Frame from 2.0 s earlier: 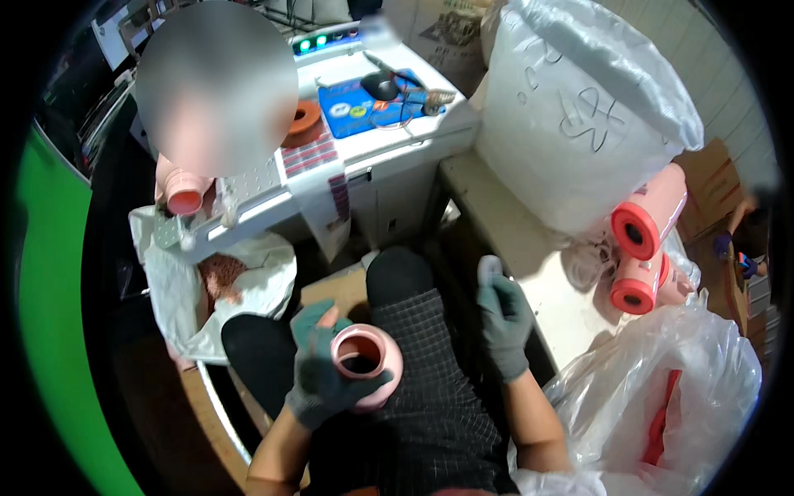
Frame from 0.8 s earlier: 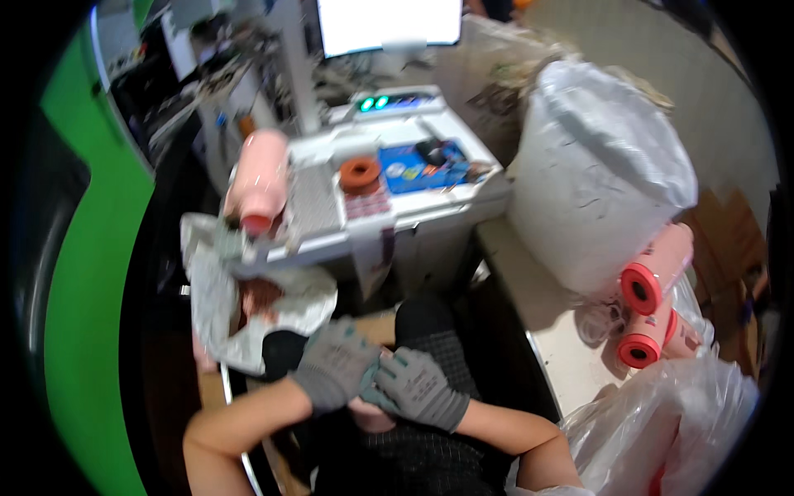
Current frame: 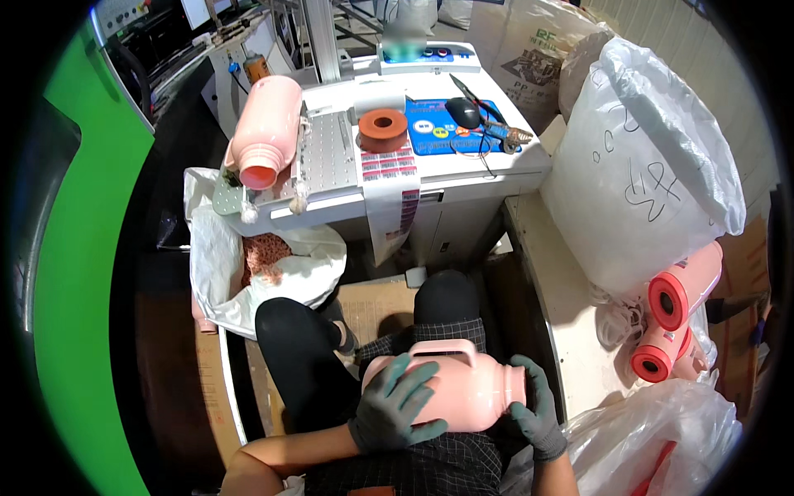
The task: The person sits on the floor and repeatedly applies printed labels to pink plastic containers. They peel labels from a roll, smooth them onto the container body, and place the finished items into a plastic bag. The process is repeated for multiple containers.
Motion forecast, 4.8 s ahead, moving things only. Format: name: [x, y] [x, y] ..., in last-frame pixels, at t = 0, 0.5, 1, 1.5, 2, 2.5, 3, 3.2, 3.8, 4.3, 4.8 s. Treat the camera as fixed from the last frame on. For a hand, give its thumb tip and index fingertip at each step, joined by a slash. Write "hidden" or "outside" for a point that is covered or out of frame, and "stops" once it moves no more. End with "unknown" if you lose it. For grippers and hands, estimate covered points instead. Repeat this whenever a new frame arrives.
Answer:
pink plastic flask body: [447, 391] [544, 322] [511, 335] [502, 337] [490, 344] [486, 345] [503, 251] [469, 184] [279, 115] [267, 113] [268, 127]
pink plastic flask body: [266, 126] [266, 126] [266, 126] [266, 126] [266, 126] [266, 126] [252, 128] [244, 143] [282, 427] [299, 423] [382, 404]
strip of printed labels: [392, 198] [390, 195] [399, 224] [400, 219] [393, 206] stops
small printed label: hidden hidden hidden [403, 271] [464, 318] [458, 319] [499, 198] [429, 131] hidden hidden hidden
large clear plastic bag: [645, 440] [645, 440] [645, 440] [645, 440] [645, 440] [645, 440] [645, 440] [645, 440] [645, 440] [645, 440] outside
left hand: [442, 417]/[429, 378] [379, 244]/[358, 230] [408, 277]/[377, 245] [402, 280]/[396, 268] [446, 319]/[456, 320] [438, 317]/[428, 310] [263, 199]/[263, 182] [283, 206]/[281, 194] [328, 393]/[315, 368] [311, 398]/[316, 356] [334, 330]/[343, 294]
right hand: [507, 403]/[524, 360] [564, 391]/[574, 361] [503, 407]/[561, 364] [490, 412]/[548, 372] [475, 416]/[532, 377] [473, 413]/[527, 380] [528, 347]/[568, 289] [491, 290]/[545, 227] [266, 185]/[245, 142] [239, 205]/[244, 148] [640, 474]/[643, 472]

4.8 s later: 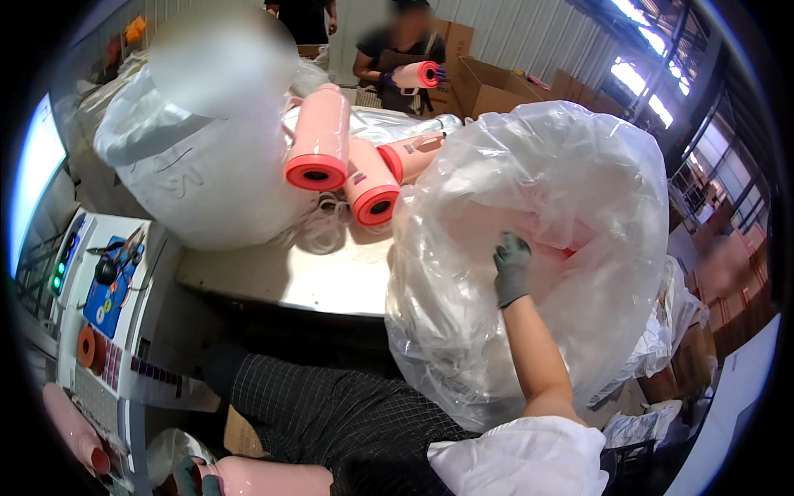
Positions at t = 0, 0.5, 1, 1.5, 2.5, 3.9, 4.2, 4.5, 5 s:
pink plastic flask body: [267, 479] [419, 344] [478, 297] [438, 329] [250, 460] hidden hidden hidden hidden
red round base cap: hidden hidden hidden [530, 299] [243, 390] hidden hidden hidden hidden
large clear plastic bag: [531, 260] [570, 229] [591, 234] [417, 285] stops
left hand: [210, 480]/[189, 459] [341, 353]/[330, 330] [445, 288]/[439, 262] [376, 334]/[366, 309] [256, 490]/[254, 471] [233, 491]/[198, 491] outside outside outside
right hand: [496, 235]/[498, 230] [645, 150]/[636, 144] [640, 123]/[629, 119] [532, 289]/[549, 265] [263, 405]/[231, 383] [419, 156]/[408, 152] [302, 234]/[292, 225] [224, 353]/[220, 350] [236, 391]/[227, 388]

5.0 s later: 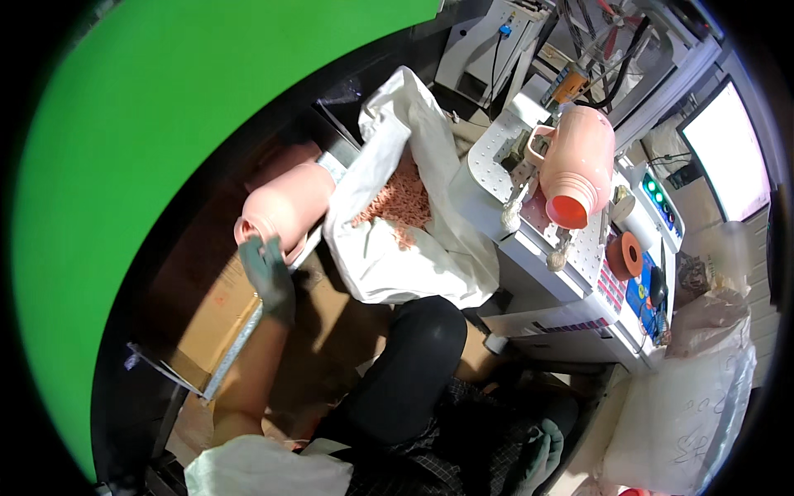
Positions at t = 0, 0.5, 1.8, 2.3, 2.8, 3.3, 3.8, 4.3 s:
pink plastic flask body: [288, 206] [539, 466] [528, 483] [534, 491] [534, 478] [536, 479] [563, 476] [558, 463]
translucent sealing ring: hidden hidden hidden hidden hidden outside [537, 440] hidden
pink plastic sprue: hidden [515, 442] [512, 483] hidden hidden hidden hidden hidden
left hand: [279, 235]/[276, 235] [502, 468]/[543, 419] [493, 492]/[520, 448] outside/[505, 464] [480, 473]/[528, 441] [487, 470]/[538, 442] [500, 473]/[516, 457] [504, 457]/[520, 442]
right hand: [541, 435]/[544, 422] [470, 468]/[534, 435] [522, 484]/[504, 479] [509, 323]/[549, 284] [561, 488]/[561, 487] [578, 495]/outside [505, 477]/[530, 461] [483, 468]/[506, 463]

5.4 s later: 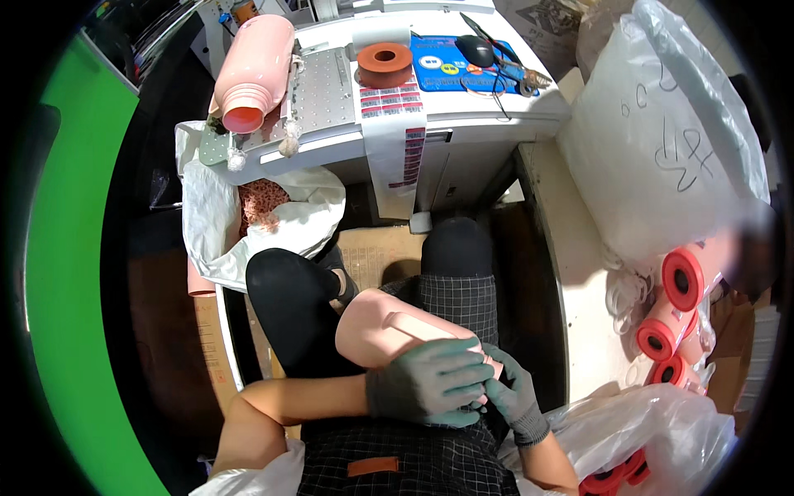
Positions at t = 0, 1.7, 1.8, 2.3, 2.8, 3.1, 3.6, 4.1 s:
pink plastic flask body: [254, 69] [254, 69] [254, 69] [254, 69] [254, 69] [243, 74] [302, 372] [286, 365]
pink plastic flask body: [403, 337] [510, 301] [504, 302] [499, 303] [542, 268] [503, 162] [271, 62] [266, 64]
small printed label: hidden [466, 276] [477, 275] [470, 276] [549, 224] [477, 103] hidden hidden
left hand: [467, 402]/[481, 375] [447, 280]/[455, 276] [460, 276]/[467, 270] [463, 275]/[454, 272] [283, 182]/[270, 149] [256, 147]/[258, 133] [335, 358]/[320, 348] [323, 356]/[299, 345]
right hand: [483, 382]/[488, 348] [490, 378]/[552, 345] [484, 381]/[548, 347] [477, 383]/[544, 348] [554, 351]/[579, 307] [523, 283]/[573, 224] [247, 135]/[245, 73] [252, 144]/[256, 81]

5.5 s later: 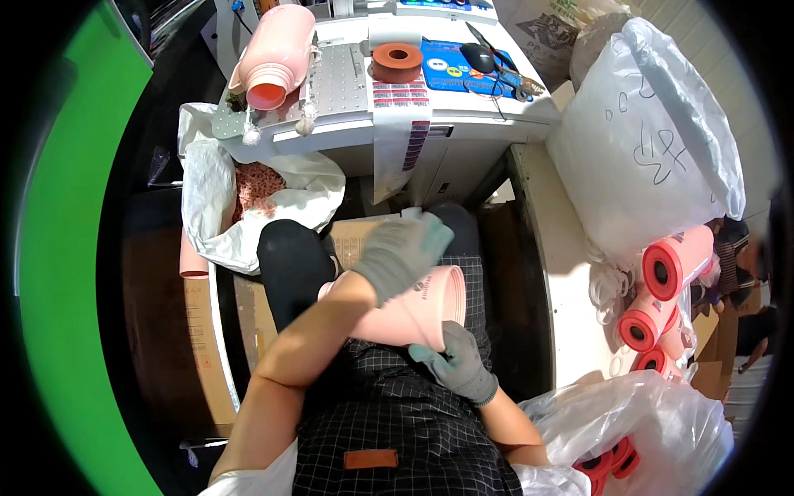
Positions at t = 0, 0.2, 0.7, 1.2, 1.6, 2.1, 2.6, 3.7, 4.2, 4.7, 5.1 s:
pink plastic flask body: [399, 310] [432, 281] [433, 347] [405, 340] [389, 300] [424, 332] [397, 330] [436, 338] [384, 350] [719, 340] hidden
red round base cap: hidden hidden [619, 457] [602, 457] [620, 395] [533, 296] [455, 310] [491, 332] [483, 326] [674, 364] hidden
small printed label: hidden hidden hidden hidden hidden hidden [398, 310] [420, 337] [463, 353] hidden hidden
left hand: [429, 244]/[427, 230] [306, 227]/[298, 203] [384, 283]/[394, 269] [374, 287]/[377, 284] [345, 274]/[352, 266] [367, 307]/[378, 296] [367, 329]/[375, 306] [385, 362]/[388, 333] [428, 385]/[437, 370] [404, 348]/[402, 319] [256, 280]/[245, 270]
right hand: [416, 349]/[425, 337] [496, 315]/[487, 291] [451, 382]/[452, 368] [597, 455]/[605, 462] [631, 409]/[629, 402] [503, 315]/[524, 282] [445, 353]/[458, 309] [477, 345]/[488, 308] [509, 330]/[507, 303] [632, 336]/[641, 332] [655, 316]/[651, 307]

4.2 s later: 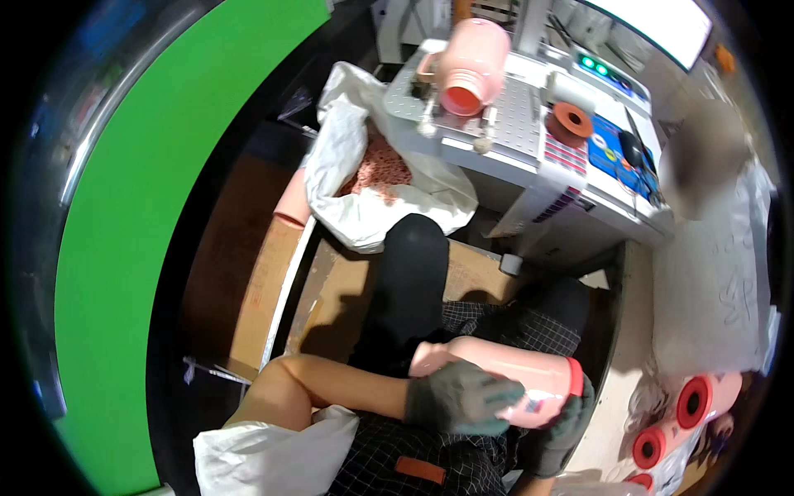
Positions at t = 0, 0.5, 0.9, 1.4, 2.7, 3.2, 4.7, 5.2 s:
pink plastic flask body: [502, 378] hidden hidden hidden [693, 431] stops
pink plastic flask body: [293, 200] [293, 200] [293, 200] [289, 206] [526, 350] [499, 341] [551, 342] [538, 332]
red round base cap: [573, 387] [666, 482] hidden hidden [681, 455] stops
translucent sealing ring: hidden hidden hidden hidden hidden hidden [626, 456] [519, 324]
left hand: [495, 421]/[512, 410] [493, 381]/[511, 356] [365, 258]/[356, 244] [291, 215]/[286, 232] [516, 393]/[555, 337] [512, 389]/[532, 334] [513, 374]/[538, 300] [494, 365]/[498, 348]
right hand: [575, 399]/[581, 376] [646, 447]/[653, 448] [673, 436]/[673, 427] [637, 332]/[636, 322] [546, 399]/[548, 379] [523, 379]/[524, 375] [621, 451]/[620, 452] [525, 359]/[545, 335]

